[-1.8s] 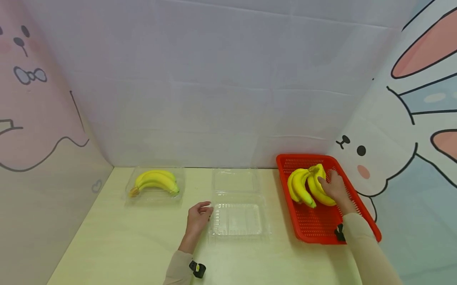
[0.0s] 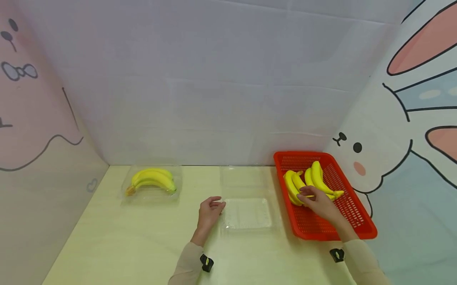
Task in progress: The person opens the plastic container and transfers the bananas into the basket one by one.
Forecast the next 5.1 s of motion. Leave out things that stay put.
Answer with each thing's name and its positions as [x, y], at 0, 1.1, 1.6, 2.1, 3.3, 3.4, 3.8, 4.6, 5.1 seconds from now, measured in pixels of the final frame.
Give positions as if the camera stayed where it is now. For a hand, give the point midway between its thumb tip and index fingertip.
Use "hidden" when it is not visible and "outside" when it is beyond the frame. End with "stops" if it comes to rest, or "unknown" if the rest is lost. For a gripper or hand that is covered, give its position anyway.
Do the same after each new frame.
left hand: [222, 201] [224, 200] [211, 199] [198, 198] [171, 199] [169, 199] [162, 201] [150, 198] [145, 198]
right hand: [297, 194] [287, 207] stops

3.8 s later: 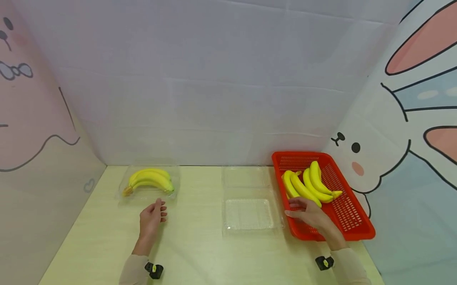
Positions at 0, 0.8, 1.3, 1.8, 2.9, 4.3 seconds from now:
clear plastic clamshell container: [149, 183] [149, 183] [149, 183] [150, 183] [152, 185] [160, 193]
yellow banana bunch with orange stem: [150, 177] [150, 177] [150, 177] [151, 176] [152, 179] [160, 188]
left hand: [160, 202] [148, 199] [143, 199] [144, 198] [148, 202] [155, 213]

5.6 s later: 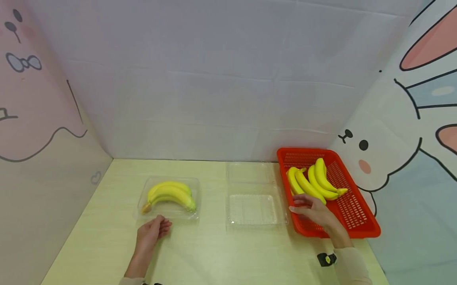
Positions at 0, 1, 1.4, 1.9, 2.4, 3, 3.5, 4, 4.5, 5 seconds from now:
clear plastic clamshell container: [169, 199] [176, 209] [176, 212] [178, 217] [180, 220] stops
yellow banana bunch with orange stem: [170, 192] [176, 201] [176, 204] [178, 209] [180, 212] stops
left hand: [165, 218] [170, 231] [171, 235] [174, 242] [175, 245] [176, 245] [175, 246] [176, 246] [170, 246] [164, 246]

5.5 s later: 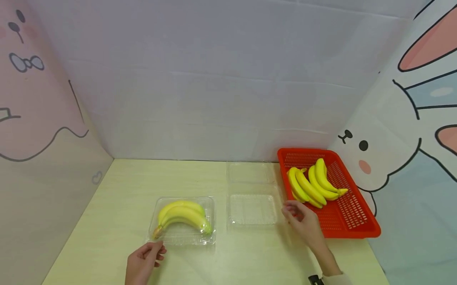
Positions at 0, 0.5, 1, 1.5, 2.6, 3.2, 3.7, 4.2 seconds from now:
left hand: [162, 245] [156, 242] [148, 237] [143, 237] [133, 232] [138, 231] [141, 232] [145, 234]
right hand: [282, 209] [273, 212] [263, 219] [253, 225] [231, 233] [224, 234] [218, 235] [213, 237]

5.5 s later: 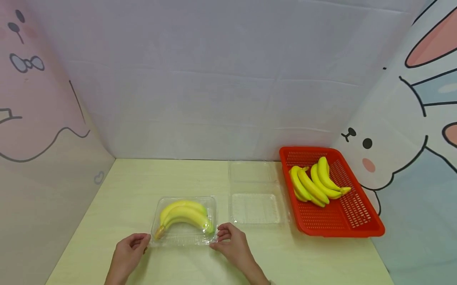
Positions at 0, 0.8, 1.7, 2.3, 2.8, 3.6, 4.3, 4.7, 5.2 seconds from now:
left hand: [147, 237] [149, 236] [148, 236] [147, 231] [145, 224] [147, 211] [153, 208] stops
right hand: [212, 239] [213, 240] [213, 238] [211, 237] [213, 229] [213, 222] [213, 215] [213, 210] [214, 198]

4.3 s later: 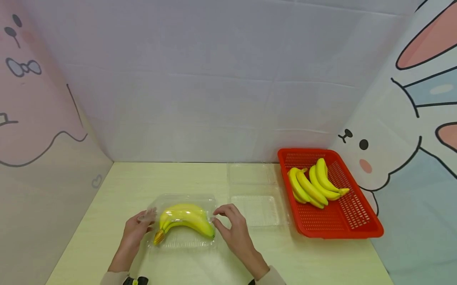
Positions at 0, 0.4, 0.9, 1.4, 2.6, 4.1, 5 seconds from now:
clear plastic clamshell container: [183, 222] [183, 221] [183, 220] [183, 216] [183, 213] stops
right hand: [211, 218] [211, 212] [212, 201] [214, 189] [215, 174] [215, 182] [212, 188]

